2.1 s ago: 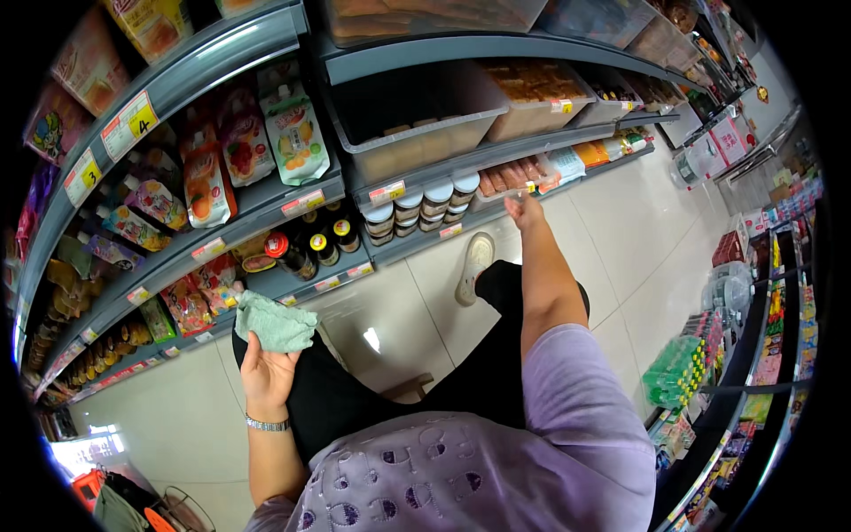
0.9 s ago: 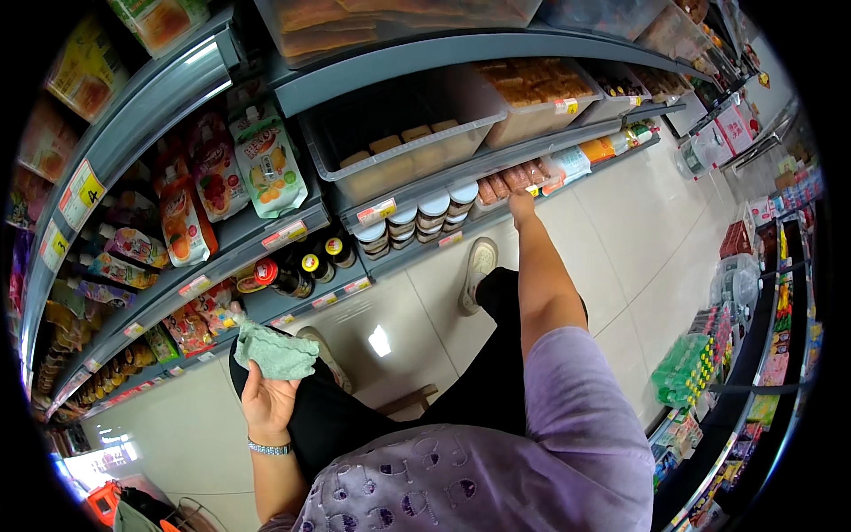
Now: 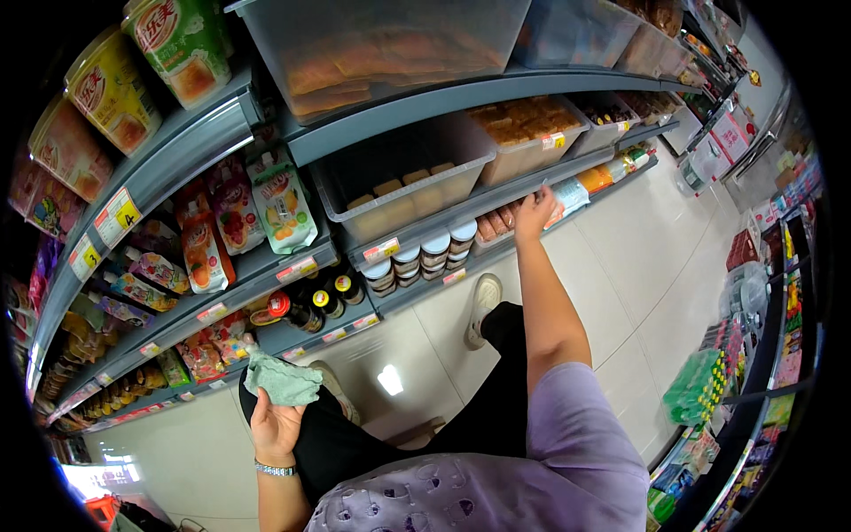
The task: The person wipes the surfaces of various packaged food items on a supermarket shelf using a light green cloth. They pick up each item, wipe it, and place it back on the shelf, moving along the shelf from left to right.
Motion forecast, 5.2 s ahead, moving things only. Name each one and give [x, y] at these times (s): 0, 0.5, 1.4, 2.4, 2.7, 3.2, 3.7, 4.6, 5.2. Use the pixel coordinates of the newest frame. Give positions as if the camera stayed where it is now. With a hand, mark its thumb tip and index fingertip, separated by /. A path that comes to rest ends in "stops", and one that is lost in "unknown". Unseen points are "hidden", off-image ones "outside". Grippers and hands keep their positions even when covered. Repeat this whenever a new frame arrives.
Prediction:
light green cloth: [283, 380] [297, 374] [292, 369] [256, 507] [233, 495] [248, 507] [278, 454] [257, 440] [143, 457]
small yellow snack packet: hidden hidden [446, 249] [253, 468] [269, 514] [267, 481] [402, 299] hidden hidden
left hand: [256, 388]/[272, 364] [272, 382]/[288, 359] [277, 381]/[291, 359] [266, 516]/[248, 498] [245, 510]/[245, 485] [262, 518]/[240, 498] [274, 472]/[266, 446] [257, 462]/[255, 447] [141, 473]/[141, 453]
right hand: [529, 194]/[542, 186] [490, 140]/[516, 130] [445, 265]/[452, 210] [277, 483]/[236, 447] [295, 524]/[255, 528] [296, 497]/[246, 463] [394, 326]/[422, 273] [501, 133]/[512, 128] [223, 278]/[222, 258]

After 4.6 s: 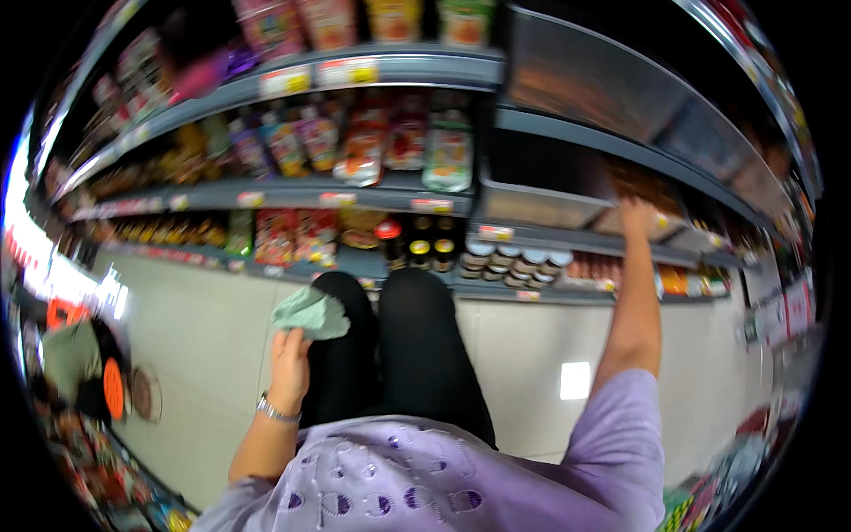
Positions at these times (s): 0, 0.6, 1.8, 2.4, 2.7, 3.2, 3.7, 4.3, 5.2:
light green cloth: [310, 314] [173, 276] [256, 231] [249, 238] [263, 251] [248, 253] [247, 252] [207, 235] [240, 239]
pink-purple Cici jelly pouch: [318, 140] [318, 140] [237, 204] [246, 232] [256, 179] [303, 151] [283, 151] stops
violet taro sago pouch: [250, 149] [250, 149] [250, 149] [250, 149] [250, 149] [250, 149] [250, 149] [263, 147] [262, 240]
left hand: [296, 331]/[302, 319] [159, 287]/[173, 273] [261, 251]/[259, 217] [247, 239]/[269, 233] [244, 245]/[265, 236] [230, 248]/[251, 237] [227, 250]/[245, 239] [191, 239]/[207, 224] [236, 237]/[256, 238]
right hand: [623, 199]/[633, 200] [372, 177]/[378, 164] [272, 189]/[270, 183] [274, 203]/[273, 204] [323, 145]/[322, 144] [352, 136]/[359, 136] [350, 137]/[362, 130] [270, 135]/[277, 115] [262, 206]/[264, 211]

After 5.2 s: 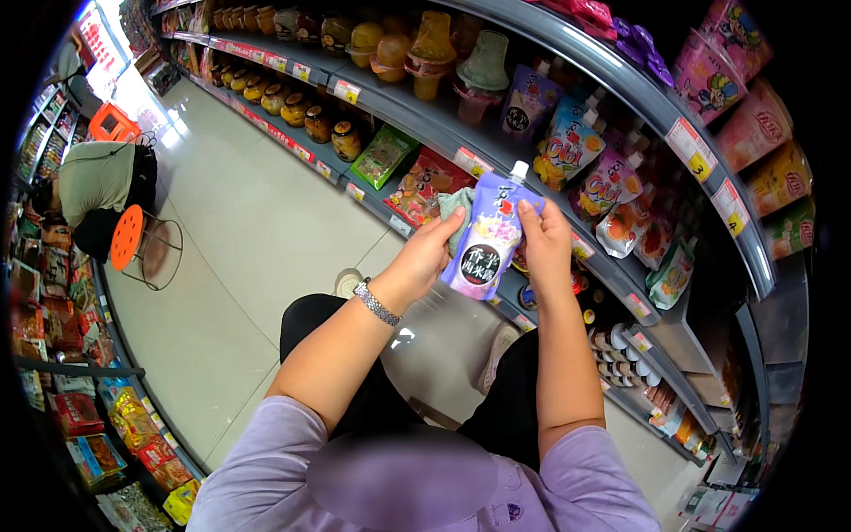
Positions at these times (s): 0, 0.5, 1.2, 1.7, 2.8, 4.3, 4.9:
light green cloth: [456, 210] [493, 229] [462, 223] [420, 186] [403, 183] [419, 178] [444, 185]
violet taro sago pouch: [491, 234] [512, 217] [491, 221] [517, 120] stops
left hand: [460, 208]/[474, 220] [481, 264]/[521, 229] [441, 218]/[473, 225] [392, 179]/[420, 171] [372, 180]/[400, 169] [373, 163]/[416, 153] [436, 181]/[442, 172]
right hand: [523, 201]/[514, 204] [531, 207]/[523, 206] [540, 202]/[532, 208] [552, 113]/[547, 112] [593, 9]/outside [484, 277]/[485, 270] [461, 271]/[481, 250]

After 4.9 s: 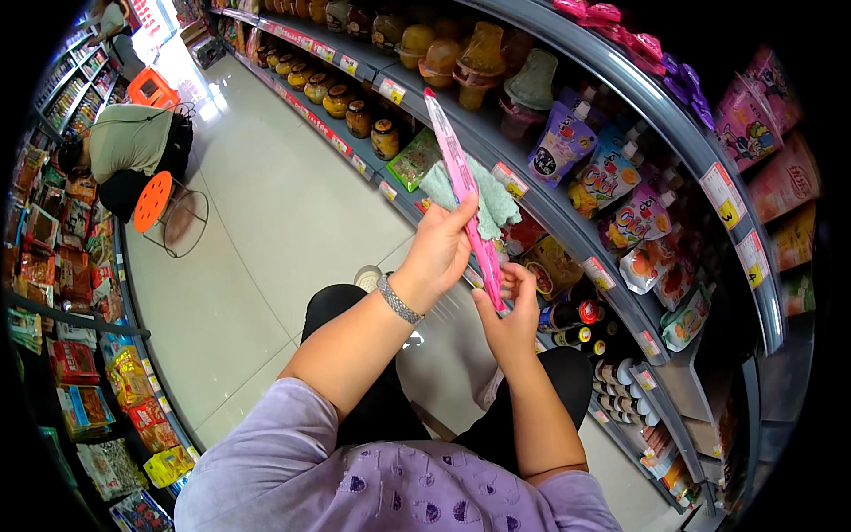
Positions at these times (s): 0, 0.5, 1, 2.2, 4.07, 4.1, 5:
light green cloth: [479, 197] [452, 174] [506, 232] [400, 160] [426, 168] stops
long pink ice pop packet: [465, 202] [456, 234] [501, 203] hidden hidden hidden hidden
left hand: [471, 191]/[478, 183] [427, 163]/[454, 161] [491, 260]/[499, 223] [376, 157]/[389, 146] [398, 161]/[426, 154] stops
right hand: [483, 284]/[505, 265] [482, 302]/[461, 298] [493, 285]/[494, 264] [653, 95]/[669, 76] [655, 23]/[671, 1] [668, 19]/outside unknown

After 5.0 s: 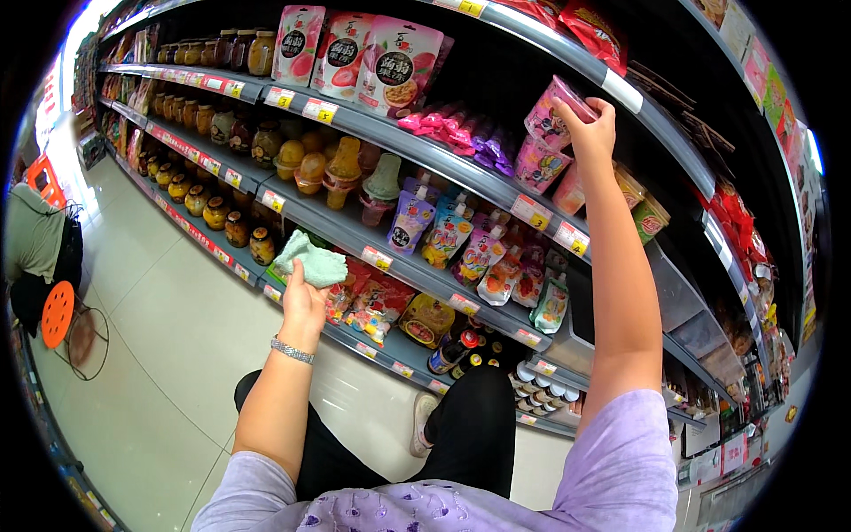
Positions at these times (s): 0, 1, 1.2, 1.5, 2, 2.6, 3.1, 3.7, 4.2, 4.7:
light green cloth: [312, 261] [359, 281] [353, 284] [358, 293] [371, 296] [349, 279] [385, 291] [364, 290] [373, 281] [366, 276]
pink cartoon snack cup: [558, 113] [391, 307] [392, 304] [396, 300] [410, 301] [410, 296] [399, 323] [405, 301] [404, 314] [560, 120]
left hand: [295, 258]/[307, 251] [365, 293]/[370, 285] [362, 294]/[369, 286] [367, 306]/[368, 290] [375, 305]/[386, 299] [350, 297]/[349, 281] [377, 306]/[389, 289] [360, 299]/[388, 295] [367, 293]/[389, 291] [339, 272]/[363, 265]
right hand: [556, 105]/[591, 103] [395, 299]/[414, 276] [396, 299]/[418, 283] [378, 315]/[410, 284] [419, 302]/[418, 285] [399, 315]/[423, 278] [402, 340]/[401, 292] [393, 329]/[418, 288] [385, 337]/[424, 282] [544, 126]/[586, 118]

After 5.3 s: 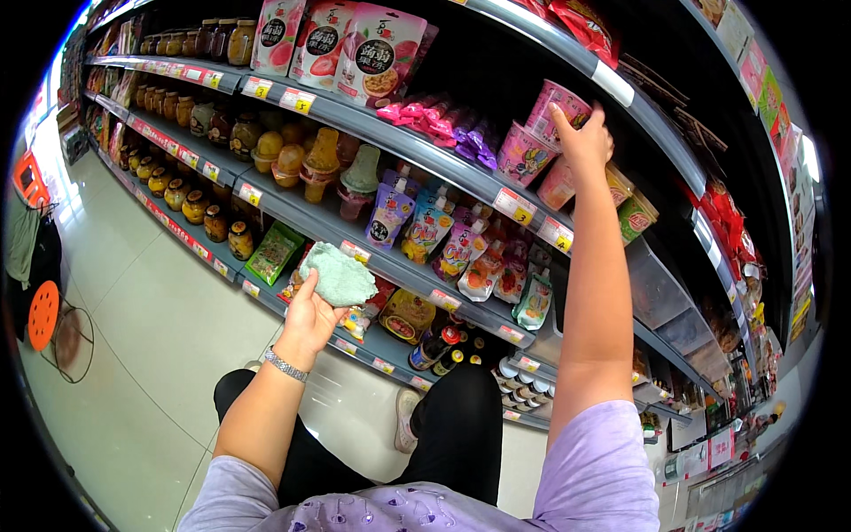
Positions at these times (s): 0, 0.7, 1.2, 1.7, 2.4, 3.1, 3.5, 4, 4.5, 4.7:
light green cloth: [339, 275] [338, 278] [339, 280] [348, 280] [381, 302] [377, 300] [348, 295] [339, 279] [369, 303] [364, 296]
pink milk tea cup with gold lid: [558, 184] [558, 184] [566, 172] [582, 175] [395, 307] [393, 316] [406, 290] [390, 302] [397, 314] [378, 329]
left hand: [313, 268]/[336, 262] [316, 271]/[337, 264] [315, 272]/[338, 266] [329, 272]/[348, 268] [382, 321]/[388, 295] [357, 302]/[387, 309] [328, 286]/[354, 283] [359, 301]/[348, 274] [369, 323]/[374, 307] [366, 316]/[371, 314]
right hand: [549, 109]/[599, 108] [553, 107]/[584, 103] [572, 148]/[591, 135] [587, 160]/[617, 136] [400, 295]/[403, 282] [429, 311]/[422, 269] [427, 317]/[448, 265] [418, 311]/[431, 261] [417, 311]/[416, 276] [395, 330]/[398, 285]

